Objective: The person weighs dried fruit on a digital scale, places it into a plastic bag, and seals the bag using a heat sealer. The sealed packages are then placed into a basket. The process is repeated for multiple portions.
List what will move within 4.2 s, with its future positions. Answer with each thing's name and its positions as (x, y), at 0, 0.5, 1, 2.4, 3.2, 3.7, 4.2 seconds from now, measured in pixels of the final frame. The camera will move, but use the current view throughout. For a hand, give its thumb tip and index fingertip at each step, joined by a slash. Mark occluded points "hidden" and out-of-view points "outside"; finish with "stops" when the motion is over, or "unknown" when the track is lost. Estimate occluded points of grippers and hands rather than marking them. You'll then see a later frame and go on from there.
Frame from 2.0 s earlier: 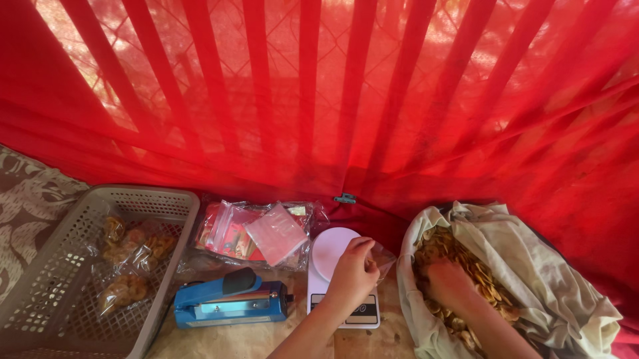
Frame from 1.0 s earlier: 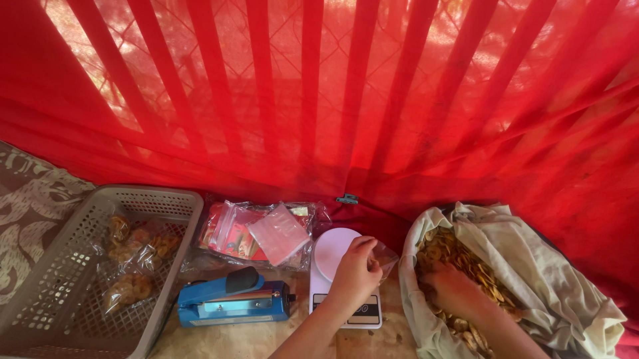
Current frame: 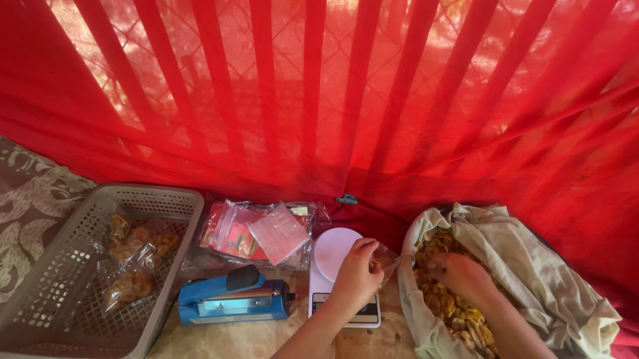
right hand: (437, 273)/(432, 266) (433, 261)/(435, 258) (425, 259)/(423, 257) (425, 281)/(426, 278) (428, 288)/(434, 283) (432, 282)/(425, 272) (400, 251)/(397, 243)

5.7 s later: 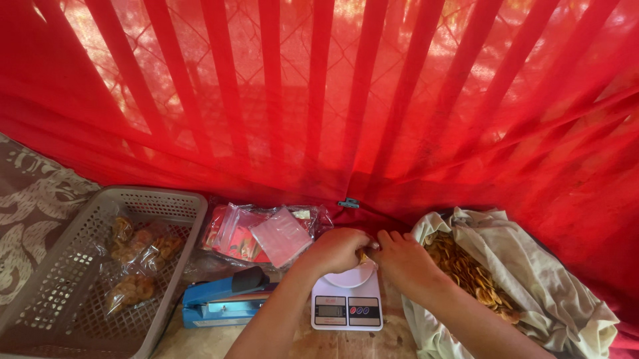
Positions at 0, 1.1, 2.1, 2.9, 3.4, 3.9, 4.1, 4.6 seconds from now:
small clear plastic bag: (364, 257) (352, 252) stops
dried banana chip: hidden hidden hidden (428, 281) (369, 297) (359, 279) stops
left hand: (360, 255)/(370, 246) (340, 249)/(344, 249) (349, 277)/(357, 272) (345, 273)/(353, 266) (339, 269)/(345, 259) (340, 267)/(346, 258) (342, 270)/(350, 261) (344, 273)/(351, 265)
right hand: (386, 261)/(368, 249) (424, 248)/(424, 246) (435, 289)/(439, 285) (433, 279)/(434, 275) (375, 297)/(376, 290) (441, 258)/(435, 243) (433, 273)/(425, 265) (429, 290)/(426, 285)

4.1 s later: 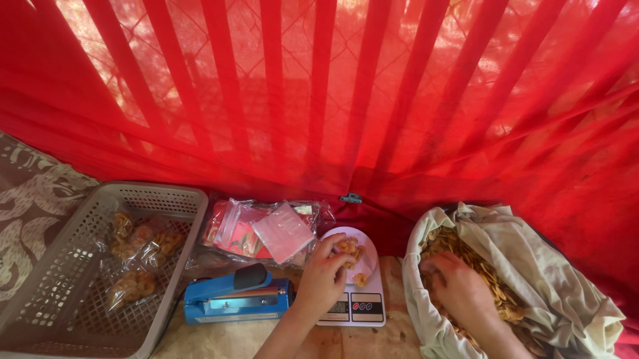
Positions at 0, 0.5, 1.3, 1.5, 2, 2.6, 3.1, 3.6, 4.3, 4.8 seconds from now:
left hand: (343, 270)/(351, 261) (345, 274)/(352, 265) (346, 274)/(353, 267) (350, 274)/(356, 267) (351, 275)/(358, 267) (348, 273)/(355, 264) (337, 273)/(345, 264) (353, 305)/(362, 292) (334, 260)/(334, 252) (334, 289)/(337, 275)
right hand: (436, 272)/(428, 265) (432, 289)/(428, 283) (437, 285)/(440, 281) (433, 285)/(435, 282) (450, 268)/(448, 264) (448, 285)/(445, 278) (404, 289)/(406, 286) (385, 298)/(373, 278) (384, 266)/(383, 263) (385, 291)/(366, 272)

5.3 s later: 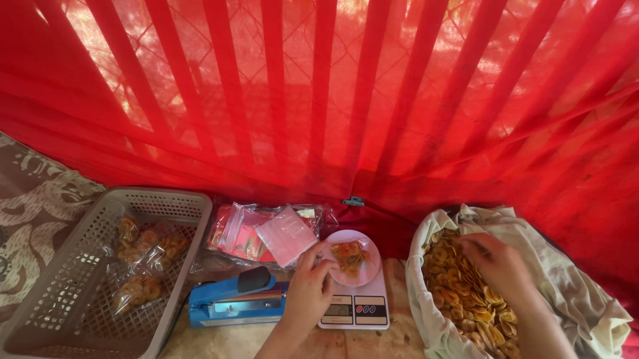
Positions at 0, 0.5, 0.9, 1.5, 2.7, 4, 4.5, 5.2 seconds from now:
small clear plastic bag: (348, 257) (348, 257) (348, 257) (348, 256) (348, 258) (348, 267) (362, 250) (359, 263)
left hand: (327, 276)/(334, 267) (335, 290)/(341, 279) (339, 301)/(348, 290) (356, 276)/(353, 275) (338, 309)/(350, 301) (344, 246)/(349, 241) (333, 245)/(334, 225) (343, 243)/(354, 245)
right hand: (463, 246)/(462, 240) (457, 269)/(451, 259) (380, 298)/(370, 286) (363, 276)/(367, 265) (383, 279)/(382, 272) (384, 258)/(373, 244) (375, 242)/(369, 241) (379, 244)/(368, 240)

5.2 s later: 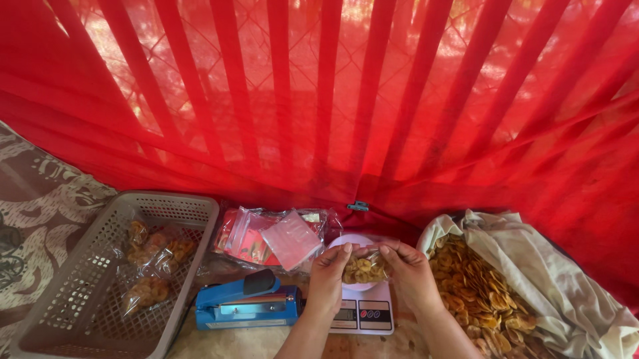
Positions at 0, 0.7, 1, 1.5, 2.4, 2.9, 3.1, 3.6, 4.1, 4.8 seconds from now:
small clear plastic bag: (363, 267) (345, 276) (335, 276) (239, 313) (228, 311) (234, 305) (237, 300) (239, 291) (236, 287) (236, 284)
left hand: (347, 247)/(359, 249) (324, 262)/(329, 264) (303, 275)/(309, 268) (237, 336)/(230, 319) (245, 327)/(226, 308) (241, 322)/(218, 314) (249, 319)/(223, 312) (253, 318)/(223, 313) stops
right hand: (383, 249)/(373, 245) (359, 252)/(349, 249) (340, 253)/(330, 253) (248, 305)/(237, 288) (252, 320)/(232, 318) (264, 332)/(238, 319) (270, 331)/(248, 314) (274, 322)/(256, 301) (280, 318)/(262, 300) (280, 310)/(262, 291)

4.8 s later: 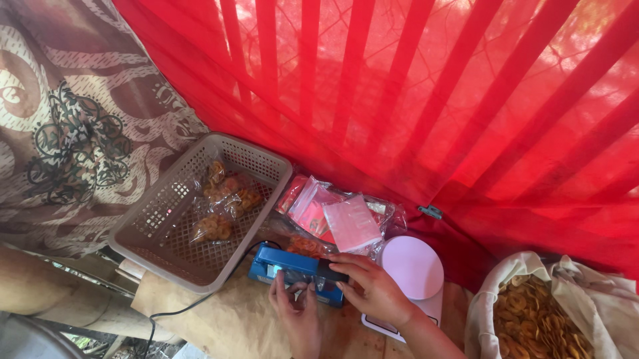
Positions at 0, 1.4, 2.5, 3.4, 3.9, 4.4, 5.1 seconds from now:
left hand: (313, 287)/(281, 271) (315, 290)/(291, 277) (316, 288)/(291, 273) (298, 291)/(281, 283) (305, 282)/(310, 288) stops
right hand: (343, 288)/(330, 264) (342, 285)/(333, 269) (335, 277)/(320, 257) (336, 290)/(329, 270) stops

